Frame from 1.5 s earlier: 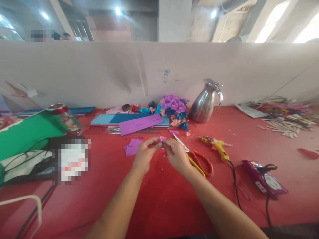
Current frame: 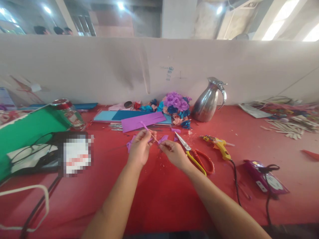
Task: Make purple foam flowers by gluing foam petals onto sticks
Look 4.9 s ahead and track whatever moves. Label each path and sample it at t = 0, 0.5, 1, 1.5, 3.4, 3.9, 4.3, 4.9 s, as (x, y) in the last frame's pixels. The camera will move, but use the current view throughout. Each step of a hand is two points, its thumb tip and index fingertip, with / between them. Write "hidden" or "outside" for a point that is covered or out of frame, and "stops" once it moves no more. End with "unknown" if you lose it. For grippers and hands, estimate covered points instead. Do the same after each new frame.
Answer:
thin stick with purple foam bud: (150, 132) (117, 128) (131, 138) (132, 135) (150, 138) (146, 140) (150, 149) (150, 149)
yellow hot glue gun: (219, 145) (219, 145) (219, 145) (219, 145) (219, 145) (219, 144) (201, 148) (176, 160)
purple foam petal: hidden hidden (136, 143) (140, 140) (163, 148) (161, 157) (157, 162) (157, 162)
left hand: (152, 132)/(151, 133) (128, 127)/(127, 131) (133, 148)/(132, 146) (142, 141)/(140, 137) (162, 143)/(159, 142) (160, 148)/(156, 148) (160, 153)/(157, 154) (159, 152)/(156, 154)
right hand: (160, 145)/(159, 151) (164, 148)/(162, 149) (163, 145)/(167, 153) (174, 134)/(173, 140) (199, 135)/(199, 135) (218, 149)/(221, 150) (198, 162)/(198, 155) (174, 167)/(177, 171)

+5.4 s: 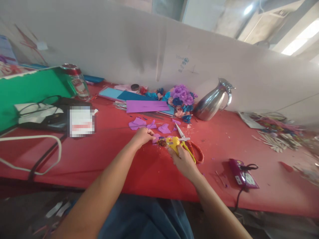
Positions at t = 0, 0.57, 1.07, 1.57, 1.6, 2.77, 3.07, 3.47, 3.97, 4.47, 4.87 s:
thin stick with purple foam bud: (149, 131) (150, 131) (150, 131) (152, 128) (152, 127) (160, 122) (163, 123) (164, 127) stops
yellow hot glue gun: (173, 143) (177, 141) (181, 141) (204, 137) (205, 136) stops
purple foam petal: (156, 139) (156, 139) (156, 139) (156, 139) (156, 139) (176, 122) (178, 121) (177, 122) (177, 123) (176, 122) (174, 123)
left hand: (155, 139)/(154, 138) (155, 139)/(153, 138) (155, 139)/(153, 137) (159, 138)/(158, 136) (160, 138)/(158, 136) (161, 125)/(161, 127) (165, 128)/(160, 128) (166, 131)/(163, 130) (166, 132)/(164, 128) (167, 132)/(166, 128) (166, 132)/(164, 130)
right hand: (169, 148)/(172, 153) (173, 148)/(175, 151) (177, 147)/(179, 151) unknown

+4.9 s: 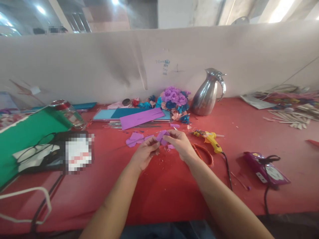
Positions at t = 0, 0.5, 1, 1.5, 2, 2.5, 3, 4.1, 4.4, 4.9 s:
left hand: (163, 144)/(161, 142) (161, 141)/(159, 143) (161, 142)/(159, 143) (159, 139)/(157, 140) (159, 139)/(157, 140) (158, 137)/(157, 140) (157, 138)/(155, 140) (159, 140)/(156, 139) stops

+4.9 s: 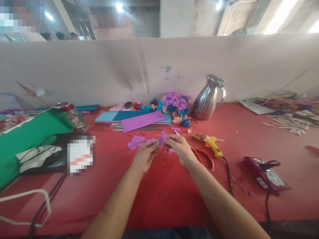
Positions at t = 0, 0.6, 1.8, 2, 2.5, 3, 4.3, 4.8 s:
right hand: (164, 139)/(164, 144) (164, 140)/(162, 143) (165, 138)/(163, 143) (165, 138)/(163, 142) (165, 138)/(163, 142) (161, 142)/(162, 141) (162, 139)/(164, 142) (159, 144)/(159, 143)

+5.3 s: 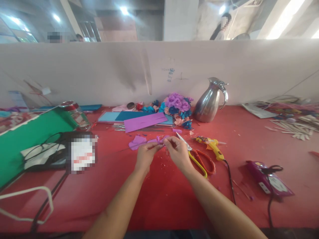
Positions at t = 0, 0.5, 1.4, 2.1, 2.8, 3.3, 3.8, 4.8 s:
thin stick with purple foam bud: (158, 141) (156, 140) (162, 140) (137, 137) (132, 139) (131, 138) (148, 140) (151, 144)
purple foam petal: (158, 139) (157, 137) (162, 138) (137, 134) (133, 137) (130, 136) (148, 137) (152, 141)
purple foam petal: hidden hidden (140, 140) (140, 140) (140, 140) (149, 134) (161, 143) (157, 158)
left hand: (163, 145)/(163, 143) (161, 142)/(163, 141) (163, 143)/(166, 143) (144, 136)/(143, 137) (133, 139)/(134, 139) (145, 136)/(144, 134) (162, 144)/(161, 141) (159, 152)/(156, 153)
right hand: (165, 140)/(164, 145) (164, 141)/(162, 142) (165, 141)/(164, 142) (166, 140)/(164, 139) (163, 141)/(165, 147) (161, 145)/(160, 143) (160, 149)/(160, 150) (210, 146)/(215, 147)

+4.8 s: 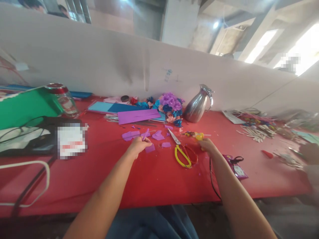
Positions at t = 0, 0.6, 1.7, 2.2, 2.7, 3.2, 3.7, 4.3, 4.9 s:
thin stick with purple foam bud: (145, 136) (145, 138) (146, 139) (147, 140) (148, 139) (145, 137) (150, 141) (153, 131) (157, 130)
yellow hot glue gun: (198, 137) (172, 145) (172, 145) (171, 144) (172, 143) (197, 135) (199, 138) stops
purple foam petal: (147, 133) (147, 135) (147, 136) (149, 138) (149, 138) (147, 135) (151, 140) (155, 128) (158, 127)
purple foam petal: (150, 148) (150, 148) (151, 146) (152, 146) (152, 146) (152, 146) (156, 140) (161, 133) (161, 133)
left hand: (152, 144)/(149, 145) (152, 144)/(151, 146) (151, 146)/(149, 147) (150, 145)/(148, 147) (151, 145)/(149, 147) (152, 143)/(150, 144) (153, 144)/(154, 145) (154, 134)/(153, 136) (158, 135)/(154, 138)
right hand: (195, 142)/(199, 143) (169, 153)/(170, 152) (170, 151)/(170, 151) (169, 150)/(170, 150) (170, 149)/(170, 148) (195, 136)/(199, 140) unknown

